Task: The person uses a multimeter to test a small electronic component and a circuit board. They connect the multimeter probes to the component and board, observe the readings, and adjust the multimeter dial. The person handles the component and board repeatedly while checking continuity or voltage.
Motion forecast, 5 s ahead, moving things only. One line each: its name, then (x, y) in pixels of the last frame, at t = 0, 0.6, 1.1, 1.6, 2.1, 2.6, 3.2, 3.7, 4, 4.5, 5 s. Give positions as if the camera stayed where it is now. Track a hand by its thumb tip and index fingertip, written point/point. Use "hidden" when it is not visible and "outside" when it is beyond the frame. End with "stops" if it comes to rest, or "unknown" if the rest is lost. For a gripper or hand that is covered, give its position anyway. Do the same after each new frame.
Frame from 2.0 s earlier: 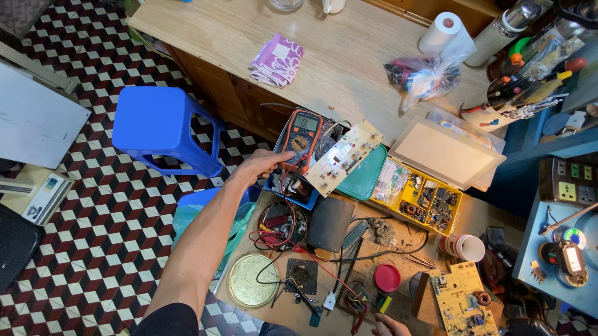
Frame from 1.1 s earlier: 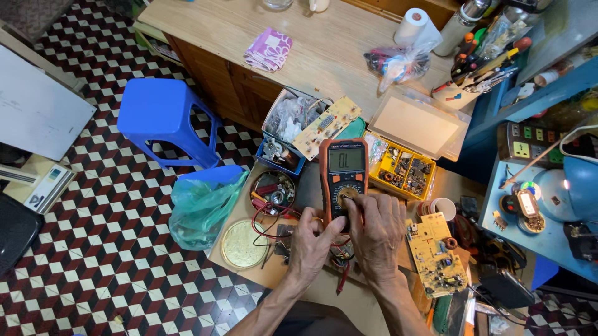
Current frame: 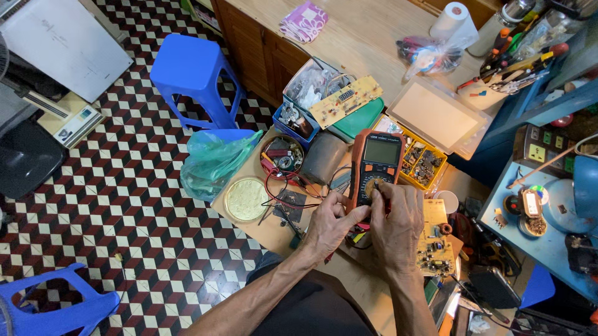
orange and black digital multimeter: (375, 172) (375, 179) (375, 179) (374, 179) (365, 187) (364, 194) (376, 108) outside outside (325, 34) (320, 79)
red test probe: (334, 254) (334, 254) (334, 254) (334, 254) (334, 254) (334, 254) (334, 254) (334, 254) (334, 254) (495, 193) (431, 200)
black test probe: (290, 222) (290, 222) (290, 222) (290, 222) (290, 222) (290, 222) (290, 222) (290, 222) (327, 217) (488, 194) (411, 195)
left hand: (365, 210)/(353, 206) (359, 214)/(350, 210) (360, 212)/(351, 209) (356, 213)/(341, 210) (340, 215)/(327, 209) (335, 220)/(326, 215) (357, 148)/(367, 156) outside outside (315, 71)/(306, 70) (317, 101)/(307, 110)
right hand: (375, 193)/(382, 188) (370, 198)/(379, 194) (370, 198)/(379, 193) (370, 200)/(376, 194) (361, 210)/(359, 197) (358, 220)/(353, 207) (319, 222)/(330, 191) (325, 150)/(366, 123) (327, 189)/(324, 199) (538, 138)/(452, 109) (358, 203)/(343, 196)

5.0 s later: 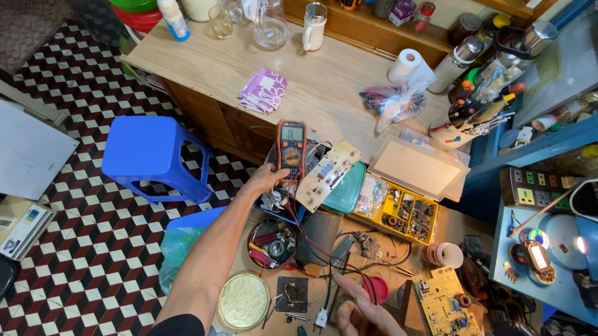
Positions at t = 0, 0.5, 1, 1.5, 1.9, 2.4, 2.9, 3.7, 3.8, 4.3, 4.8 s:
red test probe: (449, 308) (401, 297) (369, 290) (432, 275) (441, 310) (411, 312) (382, 321) (372, 296) (374, 291) (381, 295) (394, 299)
black test probe: outside (377, 308) (344, 291) (434, 296) (445, 312) (358, 304) (348, 313) (366, 297) (370, 298) (379, 302) (395, 299)
small black electronic component: hidden hidden hidden hidden hidden hidden (368, 297) (366, 284) (370, 279) (351, 284) (372, 300)
left hand: (292, 169)/(283, 177) (293, 178)/(277, 170) (347, 260)/(367, 272) (270, 310)/(286, 316) (305, 324)/(285, 330) (380, 304)/(375, 303) (366, 315)/(361, 296) (376, 294)/(375, 293) (377, 290)/(371, 284) (346, 284)/(350, 264) (367, 302)/(369, 283)
right hand: (363, 296)/(344, 281) (352, 305)/(352, 302) (379, 290)/(380, 284) (452, 257)/(439, 246) (460, 299)/(441, 291) (409, 325)/(410, 301) (388, 312)/(371, 290) (369, 304)/(366, 283) (370, 300)/(368, 283) (384, 313)/(374, 307) (382, 307)/(376, 303)

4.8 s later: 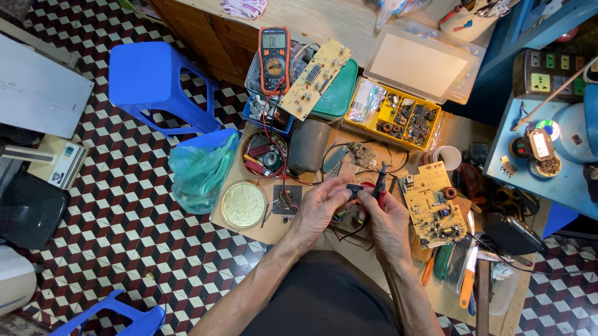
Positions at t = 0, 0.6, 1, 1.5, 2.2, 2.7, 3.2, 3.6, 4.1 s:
red test probe: (382, 194) (354, 213) (347, 211) hidden hidden (360, 221) (359, 215) (358, 214) (355, 204)
black test probe: (377, 188) (348, 206) (342, 202) (343, 201) (342, 200) (336, 207) (337, 213) (337, 214) (335, 208)
small black electronic component: (354, 189) (338, 168) (339, 171) (341, 169) (341, 171) (342, 174) (346, 178) (347, 178) (343, 172)
left hand: (348, 191)/(354, 177) (332, 175)/(331, 170) (335, 178)/(332, 174) (339, 178)/(334, 174) (342, 183)/(335, 172) (338, 188)/(341, 173) (342, 190)/(345, 177) (342, 189)/(344, 179) (340, 182)/(343, 172)
right hand: (363, 194)/(358, 192) (344, 216)/(341, 221) (340, 208)/(331, 211) (341, 209)/(332, 216) (339, 210)/(332, 222) (362, 197)/(351, 186) (361, 197)/(351, 183) (361, 196)/(353, 183) (356, 190)/(348, 178)

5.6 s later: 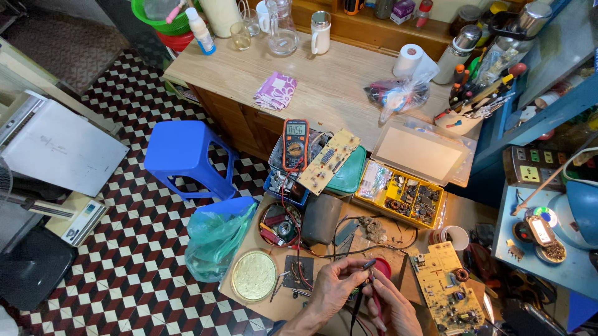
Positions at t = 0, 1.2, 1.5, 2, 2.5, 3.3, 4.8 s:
red test probe: (376, 299) (373, 294) (398, 303) (423, 302) (433, 306) (425, 304) (415, 301)
black test probe: (358, 301) (352, 296) (356, 319) outside (368, 327) (369, 307) (367, 306)
small black electronic component: (369, 264) (364, 258) (370, 272) (391, 293) (405, 290) (399, 289) (387, 293)
left hand: (365, 273)/(368, 264) (357, 267)/(363, 259) (364, 284)/(368, 272) (382, 301)/(383, 289) (375, 310)/(378, 310) (390, 303)/(391, 295) (377, 304)/(378, 293)
right hand: (380, 284)/(373, 271) (380, 282)/(370, 267) (401, 283)/(384, 271) (402, 294)/(396, 289) (416, 296)/(411, 296) (409, 296)/(407, 295) (397, 301)/(389, 283)

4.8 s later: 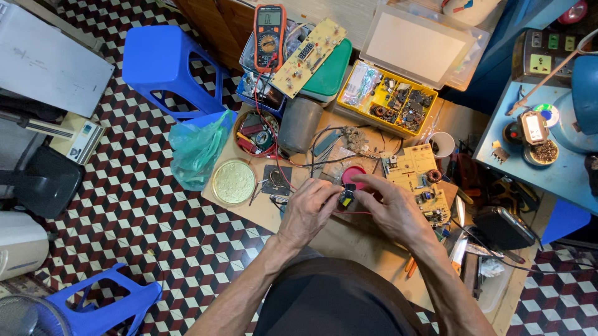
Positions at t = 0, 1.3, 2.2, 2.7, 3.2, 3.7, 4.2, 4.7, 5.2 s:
red test probe: (377, 196) hidden hidden hidden hidden hidden (370, 183) stops
right hand: (358, 195)/(354, 180) (354, 188)/(346, 182) (354, 190)/(345, 182) (353, 189)/(346, 183) (355, 193)/(349, 186) (356, 194)/(349, 186) (358, 192)/(357, 203) stops

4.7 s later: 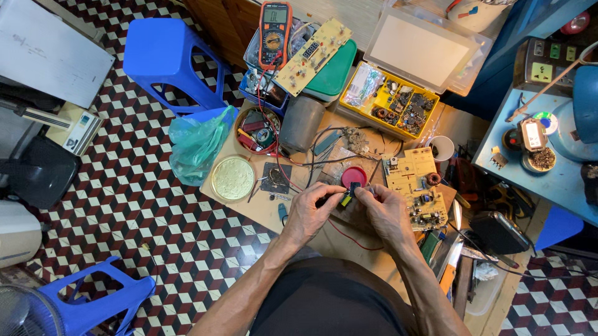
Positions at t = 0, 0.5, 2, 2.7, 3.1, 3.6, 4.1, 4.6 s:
small black electronic component: (355, 189) (355, 189) (344, 195) (340, 190) (340, 190) (342, 189) (352, 193) (352, 193)
right hand: (359, 190)/(358, 203) (361, 191)/(359, 203) (347, 200)/(344, 190) (345, 196)/(342, 186) (346, 196)/(342, 186) (348, 193)/(346, 182) (356, 187)/(352, 192) (361, 187)/(360, 192)

